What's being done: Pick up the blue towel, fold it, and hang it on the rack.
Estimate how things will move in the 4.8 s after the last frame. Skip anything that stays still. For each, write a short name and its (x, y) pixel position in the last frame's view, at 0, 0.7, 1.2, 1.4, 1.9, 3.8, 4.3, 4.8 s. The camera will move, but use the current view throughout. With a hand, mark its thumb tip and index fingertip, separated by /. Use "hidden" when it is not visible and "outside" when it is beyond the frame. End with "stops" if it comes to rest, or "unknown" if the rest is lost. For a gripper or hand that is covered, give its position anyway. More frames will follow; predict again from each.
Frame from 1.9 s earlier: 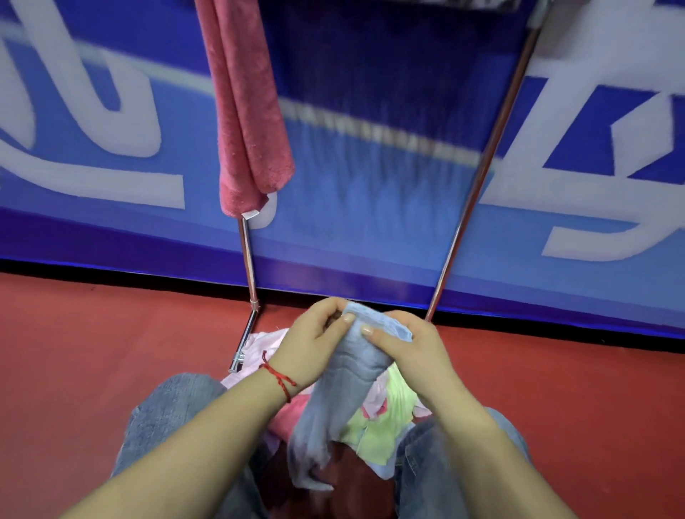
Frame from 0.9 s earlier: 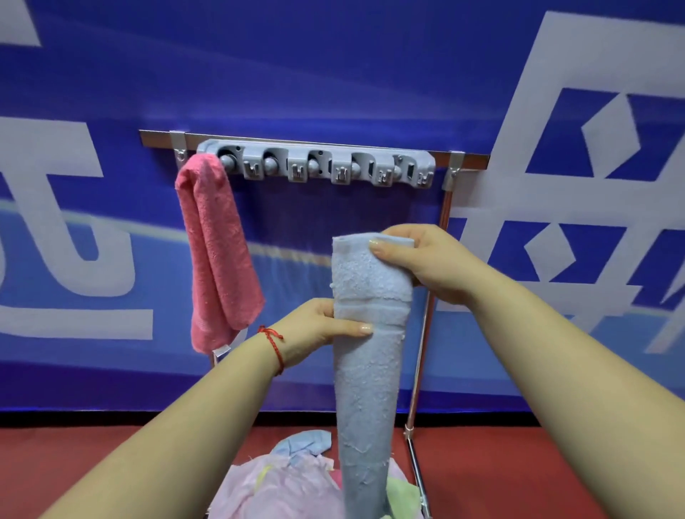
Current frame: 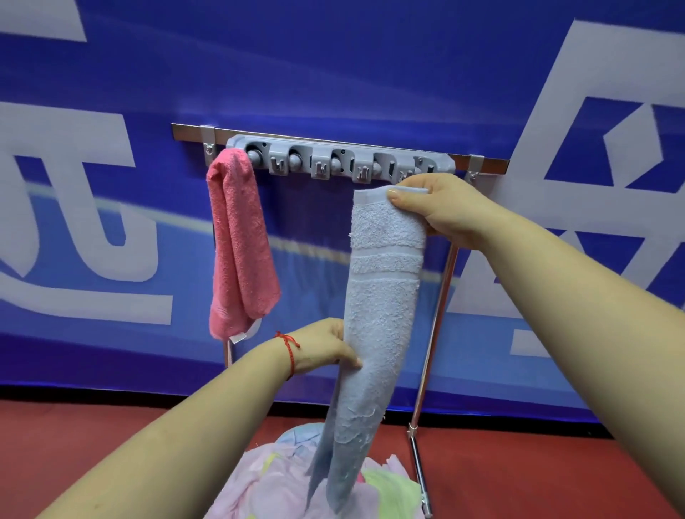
light blue towel: (375, 337) (358, 373) (339, 328) (330, 315) (356, 271) (324, 233) (305, 180) (288, 133)
left hand: (361, 372)/(373, 355) (361, 323)/(374, 341) (373, 265)/(383, 283) (355, 274)/(349, 302) (334, 289)/(341, 299) (299, 227)/(295, 216) unknown
right hand: (385, 193)/(380, 201) (448, 280)/(448, 288) (361, 246)/(341, 281) (342, 271)/(334, 297) (383, 232)/(364, 255) (353, 232)/(340, 227) unknown

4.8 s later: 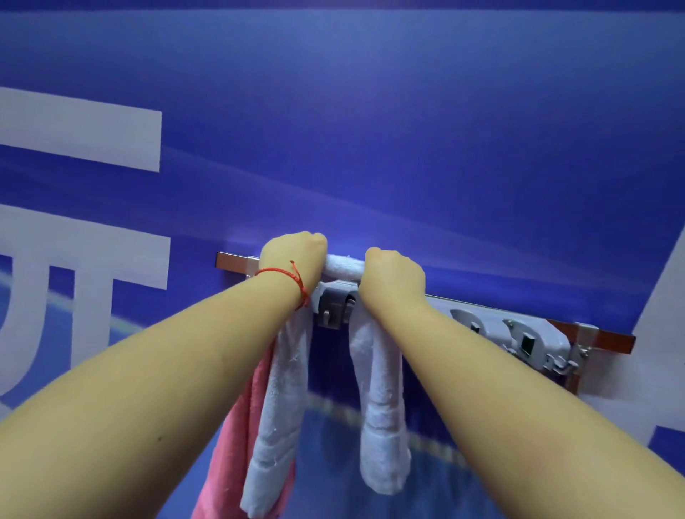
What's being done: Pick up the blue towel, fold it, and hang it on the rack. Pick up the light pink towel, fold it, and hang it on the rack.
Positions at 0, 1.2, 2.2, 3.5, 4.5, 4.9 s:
light blue towel: (342, 269) (280, 473) (292, 410) outside stops
left hand: (297, 275)/(308, 263) (306, 345)/(321, 330) (269, 491)/(265, 480) outside outside outside
right hand: (381, 275)/(379, 274) (331, 374)/(339, 365) (349, 483)/(354, 461) outside outside outside

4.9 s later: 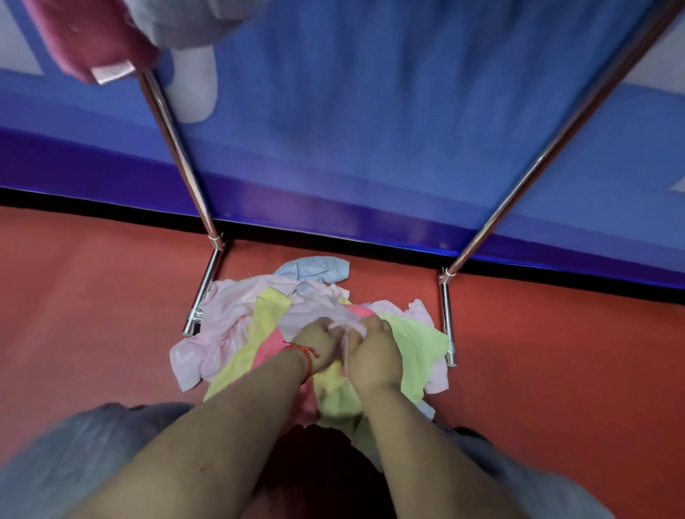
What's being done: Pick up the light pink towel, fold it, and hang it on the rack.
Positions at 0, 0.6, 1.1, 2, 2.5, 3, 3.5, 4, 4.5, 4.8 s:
light pink towel: (321, 316) (413, 450) outside outside outside outside outside outside outside outside
left hand: (338, 324)/(338, 332) (379, 448)/(347, 406) outside outside outside outside outside outside outside/(183, 507) outside/(176, 517)
right hand: (355, 324)/(362, 316) (605, 315)/(564, 325) unknown

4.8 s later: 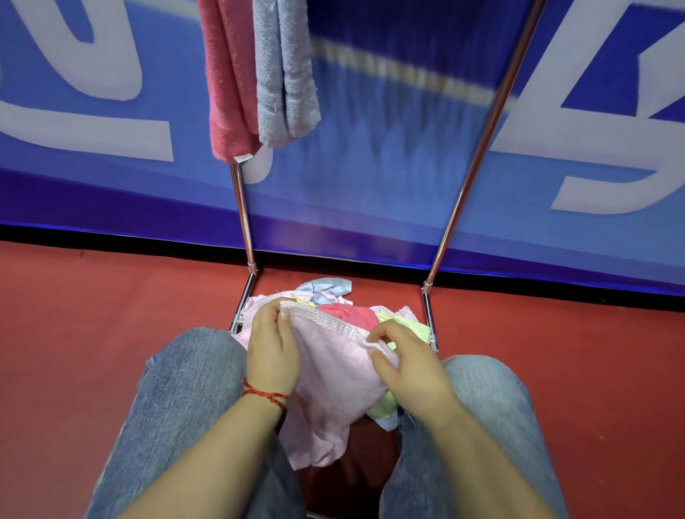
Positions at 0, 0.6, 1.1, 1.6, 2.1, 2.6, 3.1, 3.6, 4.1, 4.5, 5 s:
light pink towel: (326, 380) (321, 386) (324, 389) (330, 379) (346, 377) (346, 372) (342, 383) (335, 380) (370, 209) (405, 61) (412, 40)
left hand: (284, 306)/(291, 300) (271, 312)/(274, 314) (289, 316)/(296, 328) (287, 313)/(294, 315) (304, 334)/(319, 330) (334, 338)/(345, 348) (348, 342)/(344, 328) (345, 311)/(352, 296) (365, 64)/(385, 52) outside outside
right hand: (371, 351)/(363, 343) (365, 368)/(374, 366) (355, 358)/(361, 368) (386, 349)/(403, 358) (393, 331)/(396, 343) (343, 346)/(352, 341) (349, 353)/(345, 335) (359, 322)/(363, 297) (408, 66)/(404, 52) outside outside

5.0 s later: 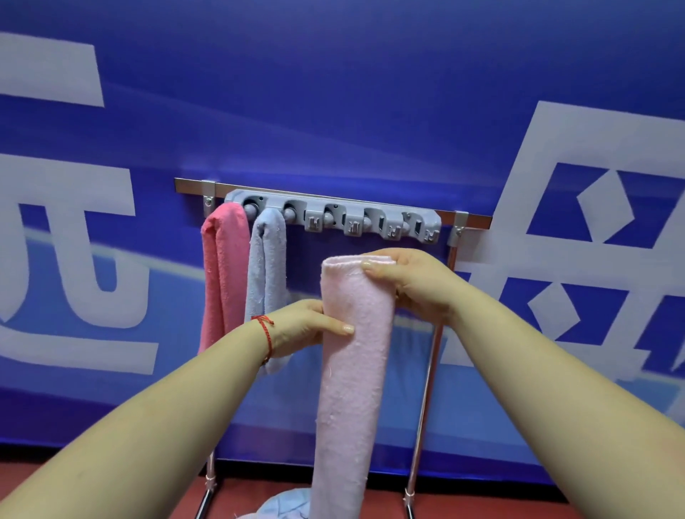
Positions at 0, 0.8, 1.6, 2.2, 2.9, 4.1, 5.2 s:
light pink towel: (351, 385) (366, 402) (338, 430) (345, 406) (318, 401) (361, 384) (324, 234)
left hand: (353, 334)/(364, 326) (375, 319)/(387, 321) (319, 316)/(339, 343) (343, 405)/(348, 410) (333, 325)/(345, 348) (343, 323)/(349, 320) (292, 212)/(296, 204)
right hand: (360, 268)/(346, 265) (380, 316)/(357, 341) (340, 376)/(327, 379) (376, 319)/(358, 323) (350, 384)/(344, 350) (367, 286)/(368, 272) (358, 236)/(357, 233)

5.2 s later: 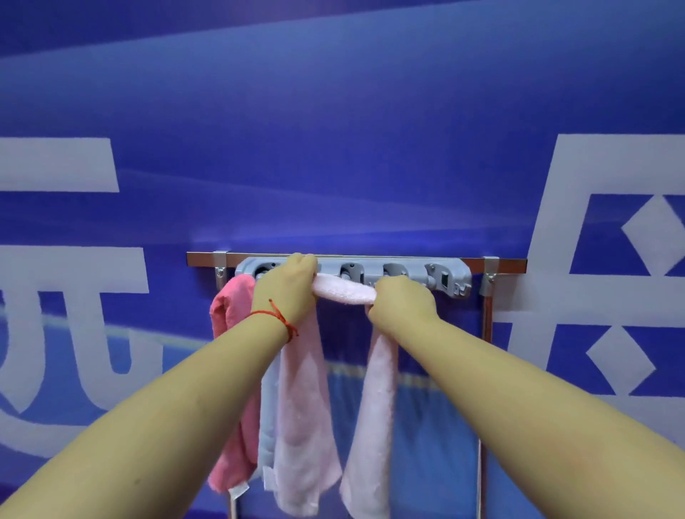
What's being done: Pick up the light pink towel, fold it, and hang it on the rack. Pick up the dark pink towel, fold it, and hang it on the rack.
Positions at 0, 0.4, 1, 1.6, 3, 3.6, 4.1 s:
light pink towel: (342, 291) (334, 262) (339, 355) (340, 385) (331, 384) stops
left hand: (305, 281)/(309, 272) (293, 252)/(297, 244) (322, 290)/(318, 283) (317, 302)/(315, 294) outside outside outside
right hand: (379, 300)/(378, 296) (365, 266)/(362, 266) (350, 314)/(360, 302) (346, 310)/(336, 272) outside outside outside

